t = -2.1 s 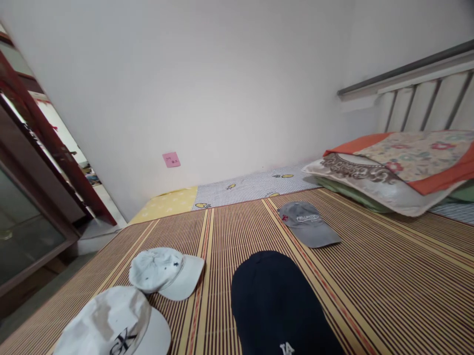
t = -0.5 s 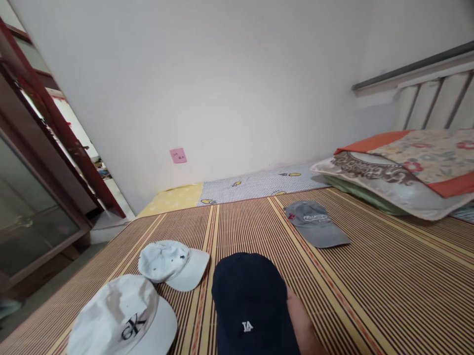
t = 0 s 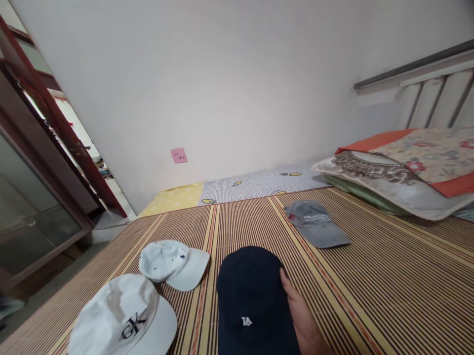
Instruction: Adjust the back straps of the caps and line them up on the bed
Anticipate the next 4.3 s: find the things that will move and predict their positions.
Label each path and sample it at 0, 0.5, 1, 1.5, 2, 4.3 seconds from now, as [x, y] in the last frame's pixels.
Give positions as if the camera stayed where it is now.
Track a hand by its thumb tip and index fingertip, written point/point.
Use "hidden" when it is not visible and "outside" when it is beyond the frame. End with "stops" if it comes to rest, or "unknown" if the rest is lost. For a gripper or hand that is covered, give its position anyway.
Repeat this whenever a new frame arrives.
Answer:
navy baseball cap: [253, 299] [278, 288] [274, 290] [279, 289] [276, 291] [223, 280]
right hand: [272, 272]/[247, 277] [303, 257]/[279, 258] [299, 263]/[273, 266] [304, 259]/[281, 259] [300, 260]/[276, 257] [275, 315]/[247, 287]

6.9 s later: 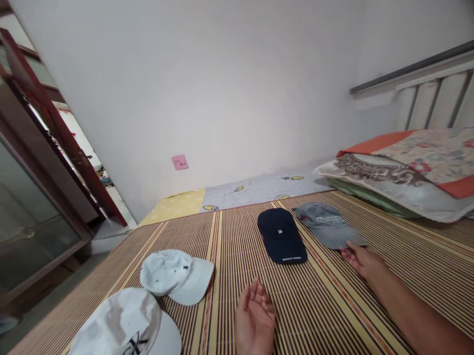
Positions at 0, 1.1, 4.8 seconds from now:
left hand: [249, 286]/[254, 279] [248, 288]/[254, 282] [203, 292]/[203, 278]
right hand: [343, 243]/[350, 242] [299, 250]/[300, 248] unknown

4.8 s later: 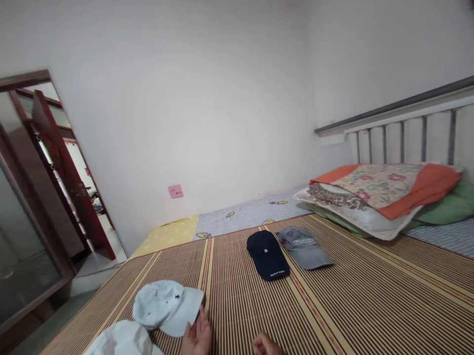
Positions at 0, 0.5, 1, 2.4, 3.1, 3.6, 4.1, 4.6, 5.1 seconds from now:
pale blue baseball cap: [168, 307] [197, 283] [231, 286] [251, 295] [252, 341] [257, 339] [258, 335] [256, 335] [252, 330]
left hand: [195, 321]/[195, 307] [215, 299]/[211, 293] [239, 317]/[233, 314] [242, 318]/[239, 310] [241, 328]/[235, 337] [243, 329]/[241, 339] [236, 344]/[246, 332] outside [248, 337]/[245, 350]

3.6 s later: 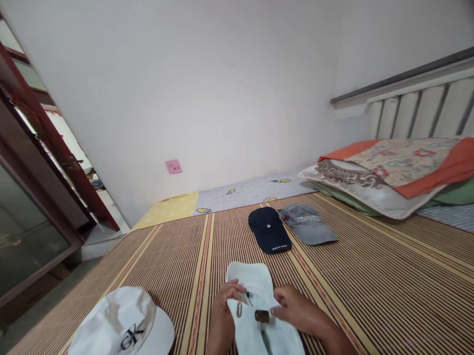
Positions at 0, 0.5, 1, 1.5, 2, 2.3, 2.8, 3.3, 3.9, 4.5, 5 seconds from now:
left hand: [243, 299]/[242, 309] [236, 311]/[246, 300] [254, 333]/[243, 329] [249, 308]/[245, 318] [242, 300]/[244, 302] [242, 300]/[243, 295] [257, 302]/[251, 295] [255, 297]/[252, 303] [250, 298]/[251, 305] [244, 290]/[244, 298] [245, 295]/[247, 304]
right hand: [274, 303]/[281, 304] [271, 287]/[268, 287] [274, 303]/[275, 315] outside/[261, 330] outside/[262, 349] [273, 323]/[272, 311] [255, 294]/[264, 296] [258, 280]/[260, 295] [267, 273]/[265, 283] [256, 288]/[262, 299] [262, 300]/[266, 305]

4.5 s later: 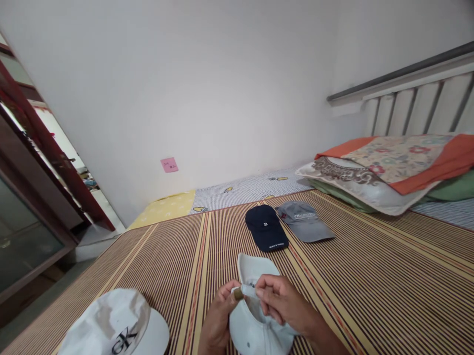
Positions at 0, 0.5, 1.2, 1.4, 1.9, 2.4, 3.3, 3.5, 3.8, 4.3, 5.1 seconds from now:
left hand: [241, 290]/[241, 299] [241, 296]/[243, 304] [246, 298]/[244, 309] [245, 299]/[243, 310] [246, 296]/[242, 309] [244, 301]/[241, 312] [246, 298]/[242, 308] [243, 299]/[241, 308] [245, 298]/[239, 310] [245, 301]/[239, 311] [252, 306]/[243, 315]
right hand: [253, 288]/[259, 300] [259, 300]/[263, 305] [260, 304]/[264, 308] [257, 303]/[262, 308] [255, 298]/[261, 305] [253, 304]/[259, 308] [248, 298]/[253, 305] [252, 296]/[255, 302] [253, 301]/[259, 306] [259, 306]/[259, 309] [257, 310]/[258, 312]

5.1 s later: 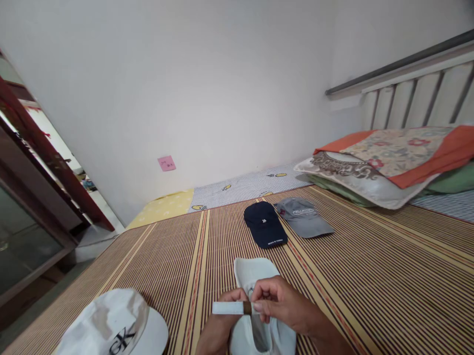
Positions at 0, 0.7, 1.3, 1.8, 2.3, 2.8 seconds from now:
left hand: [249, 304]/[241, 314] [234, 305]/[242, 299] [248, 311]/[245, 317] [247, 309]/[246, 313] [252, 309]/[250, 303] [246, 310]/[246, 300]
right hand: [254, 308]/[256, 310] [254, 308]/[249, 308] [252, 305]/[253, 308] [254, 298]/[255, 301] [252, 299]/[256, 300] [253, 294]/[252, 295]

